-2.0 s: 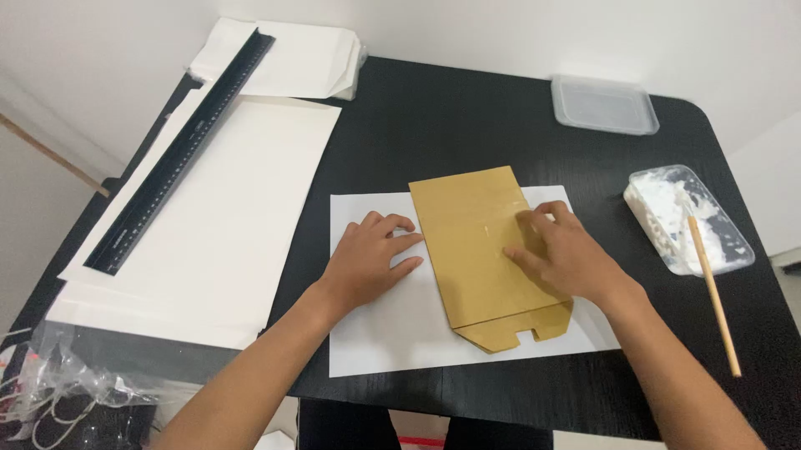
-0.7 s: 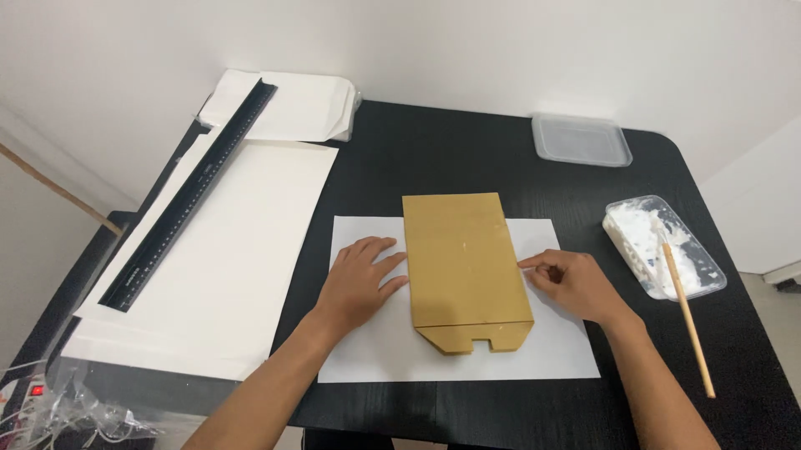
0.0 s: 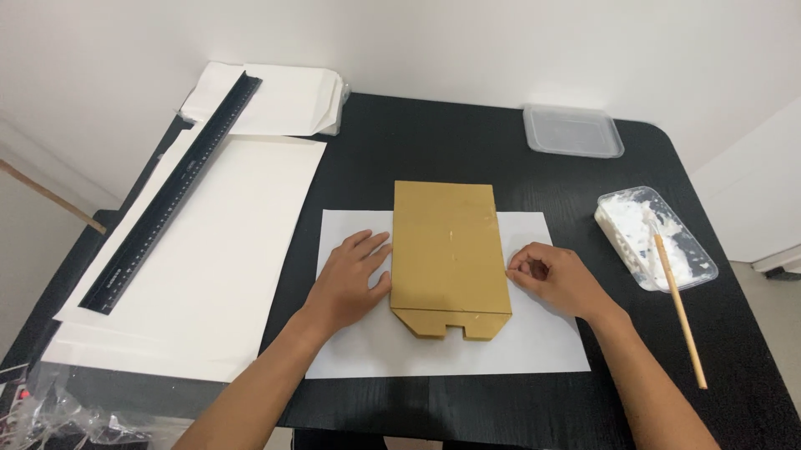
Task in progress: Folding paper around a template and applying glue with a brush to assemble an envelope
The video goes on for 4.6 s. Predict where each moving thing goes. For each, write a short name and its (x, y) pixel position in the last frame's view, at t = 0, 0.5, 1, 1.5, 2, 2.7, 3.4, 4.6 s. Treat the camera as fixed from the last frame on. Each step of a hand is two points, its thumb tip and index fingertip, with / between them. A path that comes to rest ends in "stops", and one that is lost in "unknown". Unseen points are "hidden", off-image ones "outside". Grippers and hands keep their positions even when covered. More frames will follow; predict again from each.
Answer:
right hand: (511, 277)/(512, 270) (510, 267)/(513, 266) (510, 271)/(506, 261) (513, 270)/(506, 257) (511, 271)/(505, 259) (506, 275)/(502, 256) stops

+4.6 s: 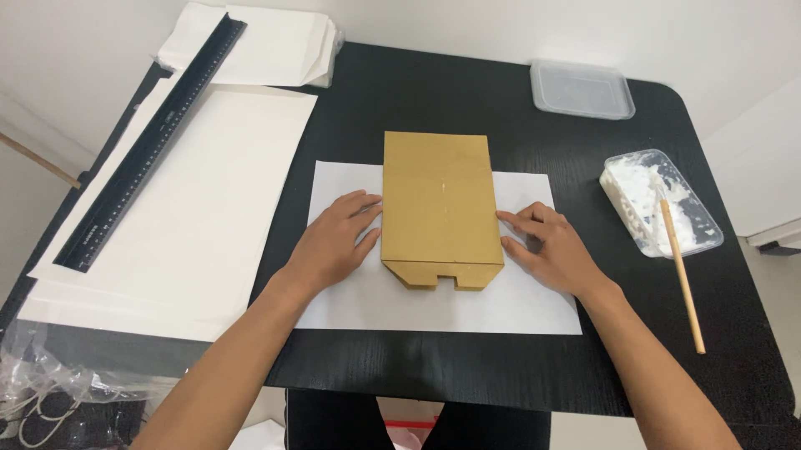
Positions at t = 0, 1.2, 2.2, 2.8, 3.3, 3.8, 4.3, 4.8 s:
brown cardboard template: (439, 206) (457, 220) stops
white paper sheet (envelope): (380, 279) (380, 279) (380, 279) (380, 279) (380, 279) (380, 279) (371, 263) (373, 262)
left hand: (379, 229)/(381, 208) (381, 228)/(382, 207) (383, 229)/(384, 207) (381, 232)/(384, 206) (381, 232)/(384, 204) (366, 220)/(344, 186) (356, 224)/(349, 183) (364, 197)/(345, 187)

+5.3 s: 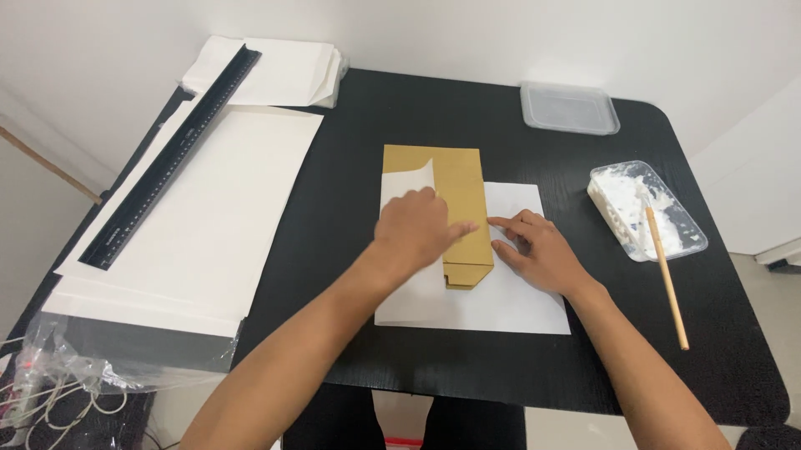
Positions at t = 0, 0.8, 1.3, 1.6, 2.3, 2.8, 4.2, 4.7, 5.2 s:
brown cardboard template: (458, 194) (458, 194) (426, 190) (431, 192) (436, 195) (439, 195) (412, 170) stops
white paper sheet (envelope): (423, 278) (427, 254) (437, 260) stops
left hand: (469, 225)/(433, 219) (420, 233)/(426, 227) (415, 243)/(422, 240) (415, 246)/(422, 243) (416, 245)/(425, 238) (417, 246)/(425, 237) (418, 252)/(422, 235) stops
right hand: (495, 245)/(491, 225) (497, 243)/(492, 226) (505, 223)/(531, 205) (515, 224)/(529, 192) (487, 215)/(494, 220) (466, 219)/(474, 227) (453, 234)/(446, 241) (478, 221)/(464, 191) (470, 234)/(456, 205)

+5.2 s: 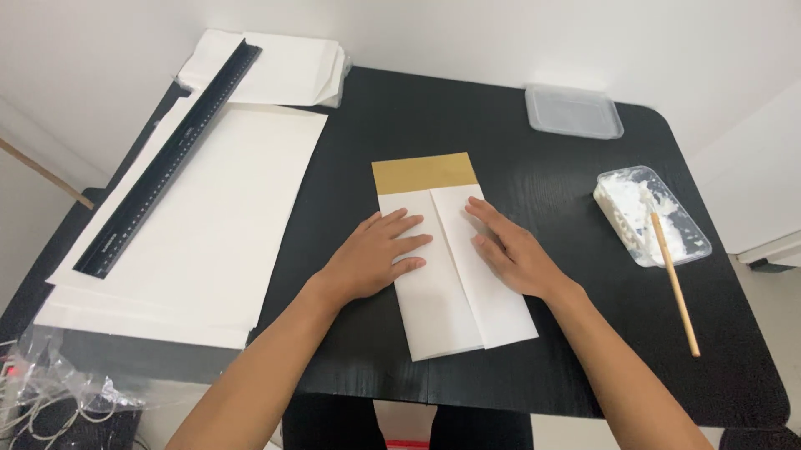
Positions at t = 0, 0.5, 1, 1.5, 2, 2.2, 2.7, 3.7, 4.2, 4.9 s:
left hand: (427, 261)/(430, 240) (420, 254)/(428, 235) (426, 258)/(428, 237) (426, 255)/(426, 236) (418, 254)/(422, 240) (423, 257)/(430, 240) (428, 261)/(436, 242) (426, 263)/(426, 233) (413, 249)/(416, 234) (418, 254)/(424, 231)
right hand: (482, 240)/(467, 210) (463, 247)/(457, 220) (461, 247)/(456, 224) (462, 245)/(456, 222) (467, 246)/(457, 224) (474, 243)/(462, 219) (467, 241)/(459, 219) (496, 223)/(484, 196) (485, 234)/(485, 207) (490, 236)/(478, 210)

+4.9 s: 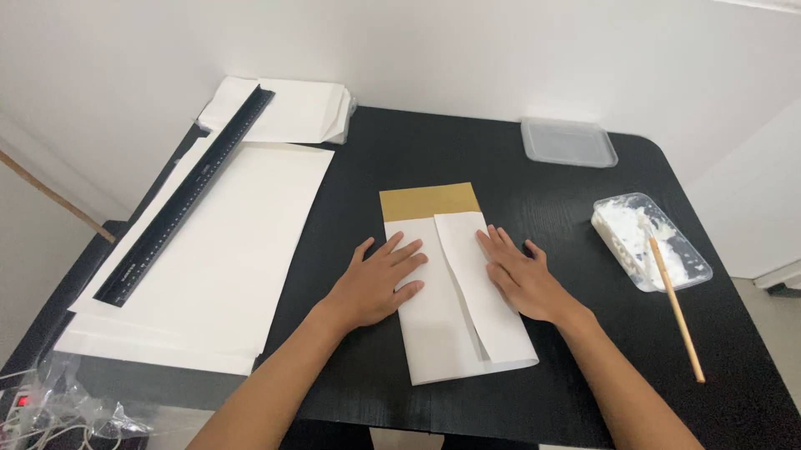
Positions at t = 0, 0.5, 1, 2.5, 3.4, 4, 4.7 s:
brown cardboard template: (428, 201) (430, 201) (430, 200) (411, 202) (408, 201) (440, 205) (429, 201)
white paper sheet (envelope): (454, 294) (454, 294) (454, 294) (461, 284) (463, 279) (481, 292) (486, 284)
left hand: (420, 282)/(426, 259) (432, 290)/(432, 262) (437, 296)/(432, 265) (427, 289)/(426, 264) (432, 288)/(428, 261) (435, 289)/(436, 275) (437, 284)/(442, 281)
right hand: (490, 263)/(478, 238) (474, 272)/(472, 241) (469, 271)/(471, 240) (479, 268)/(478, 241) (502, 316)/(490, 280) (562, 277)/(586, 252) (547, 215)/(553, 211)

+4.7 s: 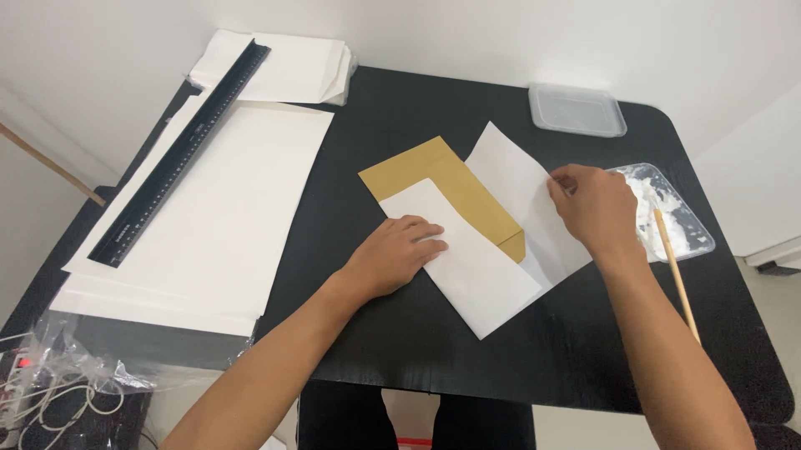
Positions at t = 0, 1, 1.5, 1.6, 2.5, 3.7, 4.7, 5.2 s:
brown cardboard template: (432, 167) (410, 167) (419, 162) (421, 160) (440, 158) (441, 158) (435, 157) (422, 161)
white paper sheet (envelope): (487, 252) (466, 242) (463, 244) (463, 243) (460, 244) stops
left hand: (438, 252)/(443, 249) (447, 266)/(453, 247) (427, 253)/(441, 244) (424, 249)/(436, 237) (443, 275)/(442, 242) (407, 261)/(415, 245) (409, 357)/(422, 325) (406, 257)/(410, 244)
right hand: (553, 184)/(558, 180) (480, 244)/(480, 244) (485, 242)/(462, 239) (517, 209)/(492, 197) (474, 239)/(468, 215) (488, 236)/(482, 211) (450, 238)/(436, 221) (479, 221)/(467, 187)

